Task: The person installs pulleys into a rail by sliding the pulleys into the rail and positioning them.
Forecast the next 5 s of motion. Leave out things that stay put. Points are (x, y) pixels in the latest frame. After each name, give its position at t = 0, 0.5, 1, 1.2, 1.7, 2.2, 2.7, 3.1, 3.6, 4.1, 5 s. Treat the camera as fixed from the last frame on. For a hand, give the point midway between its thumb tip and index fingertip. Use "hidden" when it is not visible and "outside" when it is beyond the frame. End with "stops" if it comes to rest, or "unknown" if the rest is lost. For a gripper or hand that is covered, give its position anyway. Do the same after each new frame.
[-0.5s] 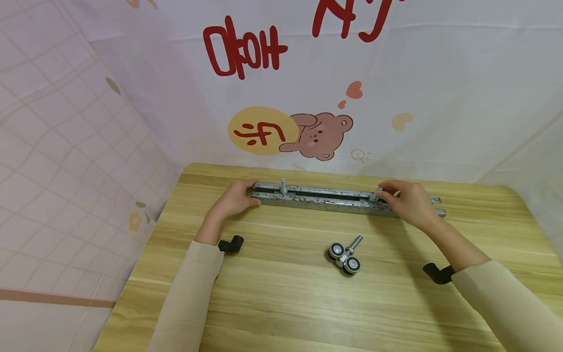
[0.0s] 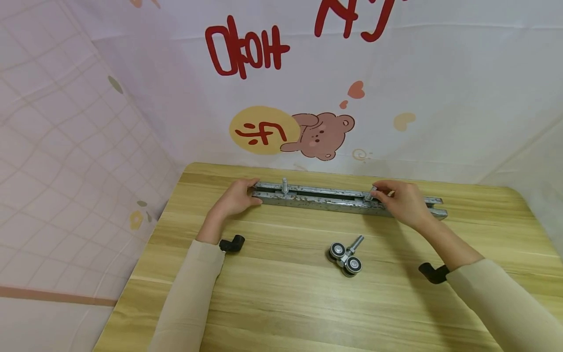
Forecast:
metal pulley with threaded bolt: (369, 198) (368, 197) (362, 196) (357, 196) (352, 196) (349, 195) stops
right hand: (374, 190) (374, 190) (367, 190) (361, 190) (356, 189) (352, 189) (351, 188) (351, 188) (362, 193) (370, 222) (359, 248)

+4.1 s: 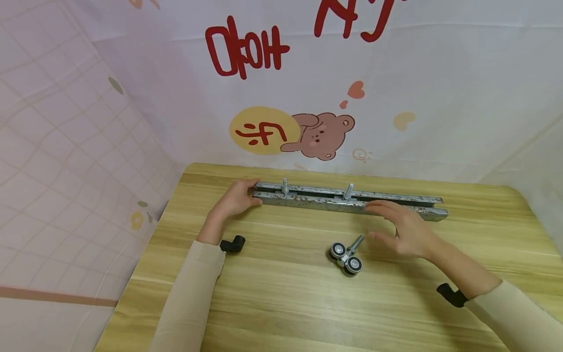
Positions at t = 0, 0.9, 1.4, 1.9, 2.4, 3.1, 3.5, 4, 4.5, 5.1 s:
metal pulley with threaded bolt: (347, 256) (347, 256) (346, 257) (342, 257) (339, 256) (351, 251) (355, 250) (367, 248) (385, 245) (407, 241)
right hand: (370, 222) (359, 247) (363, 245) (364, 248) (355, 249) (358, 247) (366, 246) (379, 246) (398, 243) (421, 239)

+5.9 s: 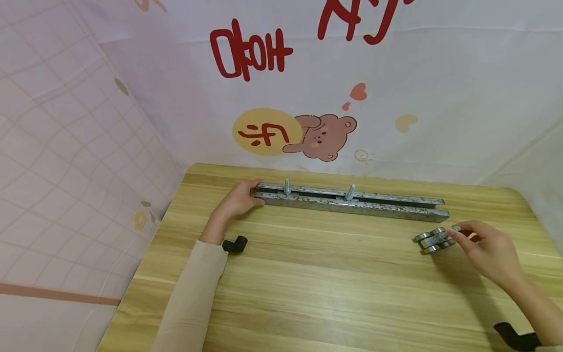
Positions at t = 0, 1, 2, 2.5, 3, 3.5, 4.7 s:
metal pulley with threaded bolt: (437, 239) (462, 228) (466, 215) (459, 212) (459, 212) (456, 210) (446, 208)
right hand: (455, 233) (485, 220) (487, 206) (481, 203) (480, 202) (476, 201) (462, 200)

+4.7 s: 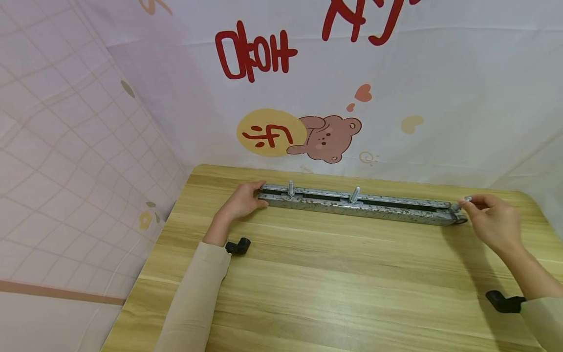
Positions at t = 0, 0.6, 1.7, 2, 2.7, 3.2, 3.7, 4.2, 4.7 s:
metal pulley with threaded bolt: (453, 211) (447, 210) (438, 209) (434, 208) (427, 207) (421, 207) (416, 206) stops
right hand: (469, 203) (463, 203) (451, 203) (447, 202) (439, 202) (434, 201) (426, 200) stops

